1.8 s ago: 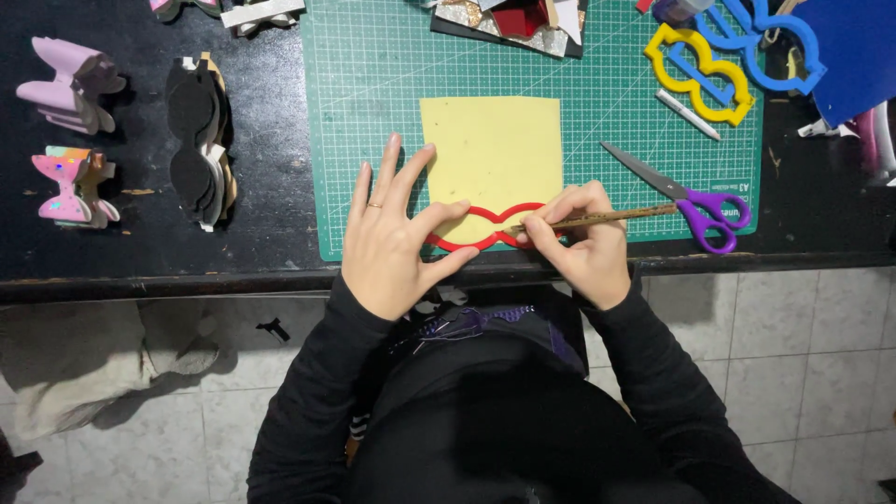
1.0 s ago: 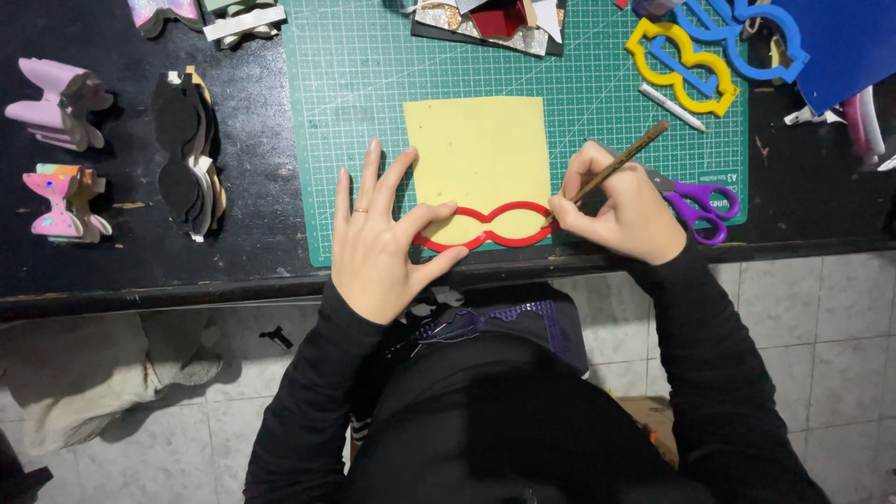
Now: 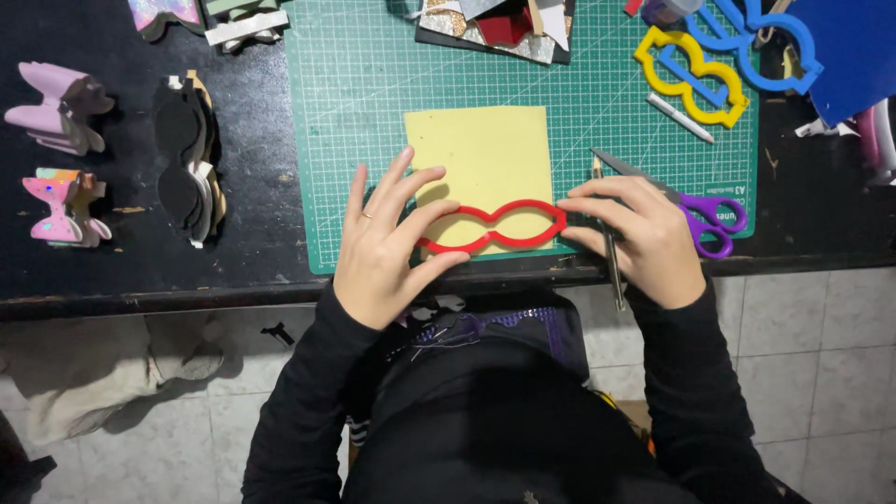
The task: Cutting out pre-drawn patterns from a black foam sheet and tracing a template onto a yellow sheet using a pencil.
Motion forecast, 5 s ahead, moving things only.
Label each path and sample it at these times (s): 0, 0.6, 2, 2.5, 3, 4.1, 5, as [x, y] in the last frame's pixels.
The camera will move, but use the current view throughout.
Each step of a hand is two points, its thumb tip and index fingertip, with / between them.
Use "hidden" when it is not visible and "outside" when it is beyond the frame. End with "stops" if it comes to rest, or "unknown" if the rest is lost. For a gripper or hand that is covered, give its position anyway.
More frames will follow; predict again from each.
brown pencil: [609, 235] [603, 222] [599, 225] [599, 224] [643, 226] [514, 234] [560, 171]
red bow template: [491, 227] [489, 214] [488, 215] [488, 214] [487, 207] [484, 219] [490, 218]
left hand: [466, 259]/[451, 207] [467, 248]/[450, 197] [457, 240]/[446, 193] [463, 244]/[448, 192] [462, 234]/[450, 192] [459, 245]/[452, 209] [465, 245]/[451, 207]
right hand: [564, 237]/[570, 201] [559, 220]/[565, 188] [560, 221]/[565, 190] [560, 220]/[564, 189] [620, 215]/[587, 190] [454, 225]/[480, 217] [506, 198]/[530, 185]

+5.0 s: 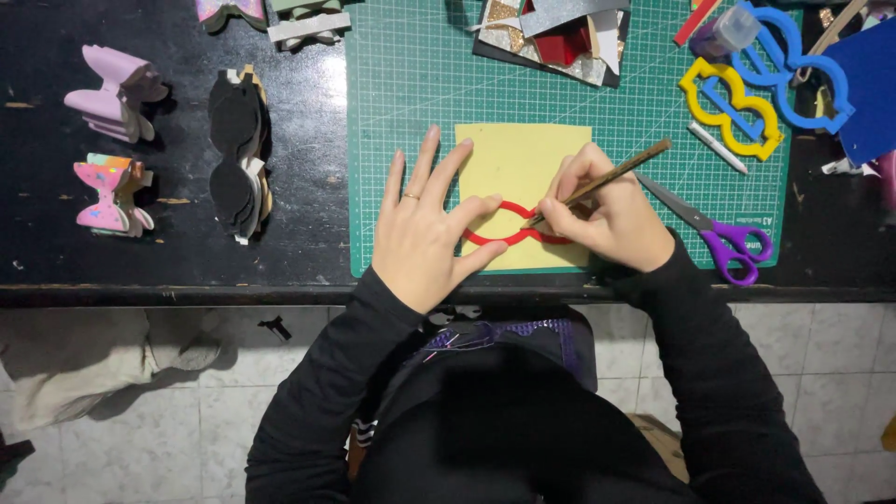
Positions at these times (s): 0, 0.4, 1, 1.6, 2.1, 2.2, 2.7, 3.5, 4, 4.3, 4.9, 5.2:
brown pencil: [598, 183] [606, 175] [559, 230] [572, 233] [608, 242] [609, 238] [633, 220] [667, 221] [617, 213] [640, 202] [669, 211] [647, 281]
red bow template: [529, 223] [529, 222] [529, 224] [527, 224] [528, 220] [528, 219] [528, 218] [529, 214] [528, 214] [527, 214] [527, 211] [542, 270]
left hand: [502, 247]/[492, 210] [503, 246]/[491, 207] [500, 245]/[488, 209] [502, 245]/[489, 209] [502, 245]/[488, 208] [502, 245]/[489, 207] [502, 243]/[490, 205] [503, 238]/[488, 204] [501, 239]/[488, 203] [501, 238]/[487, 204] [500, 235]/[486, 196] [508, 304]/[496, 242]
right hand: [543, 206]/[568, 195] [553, 199]/[576, 186] [507, 233]/[537, 216] [515, 226]/[546, 213] [552, 229]/[586, 222] [553, 227]/[588, 220] [574, 212]/[607, 207] [605, 212]/[637, 208] [564, 212]/[596, 203] [583, 212]/[615, 202] [598, 211]/[625, 206] [610, 265]/[608, 243]

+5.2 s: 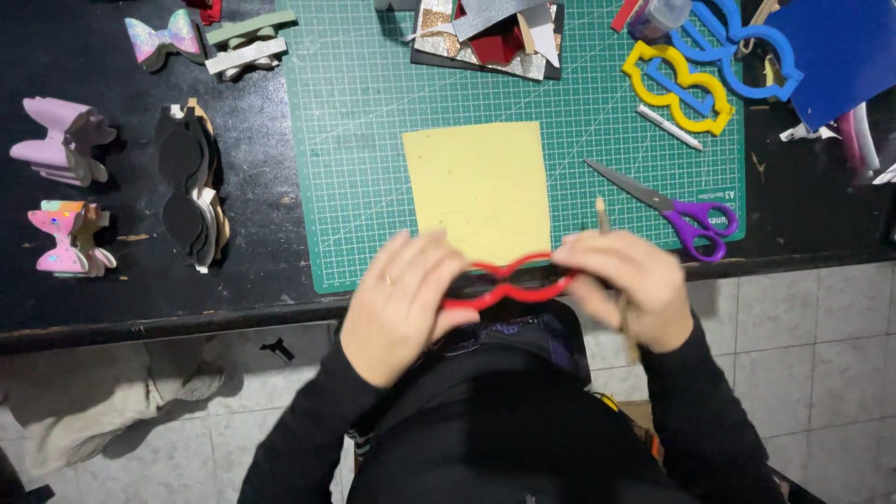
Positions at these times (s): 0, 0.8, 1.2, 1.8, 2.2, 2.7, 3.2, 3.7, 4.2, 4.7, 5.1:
brown pencil: [617, 280] [745, 194] [773, 136] [664, 222] [592, 213] [595, 211] [598, 213] [599, 211] [597, 209] [567, 211] [532, 234]
red bow template: [503, 281] [672, 176] [659, 170] stops
yellow bow template: [678, 87] [678, 87] [681, 88] [547, 194] [485, 222] [485, 221] [486, 225] [487, 224] [485, 221] [488, 229] [485, 233]
yellow foam sheet: [477, 195] [490, 207] [496, 223] [497, 229] stops
left hand: [479, 316]/[458, 254] [484, 277]/[428, 146] [489, 298]/[435, 169] [467, 283]/[417, 179] [475, 270]/[450, 188] [473, 263]/[449, 192] [465, 264]/[446, 196] [467, 261]/[447, 197] [466, 255]/[451, 193] [466, 259]/[453, 200] [467, 266]/[460, 210]
right hand: [580, 266]/[573, 244] [681, 200]/[711, 157] [727, 143]/[750, 108] [617, 205]/[633, 163] [548, 233]/[549, 194] [551, 230]/[552, 194] [554, 233]/[554, 197] [554, 230]/[554, 196] [551, 232]/[549, 195] [523, 221]/[537, 203] [480, 232]/[507, 222]

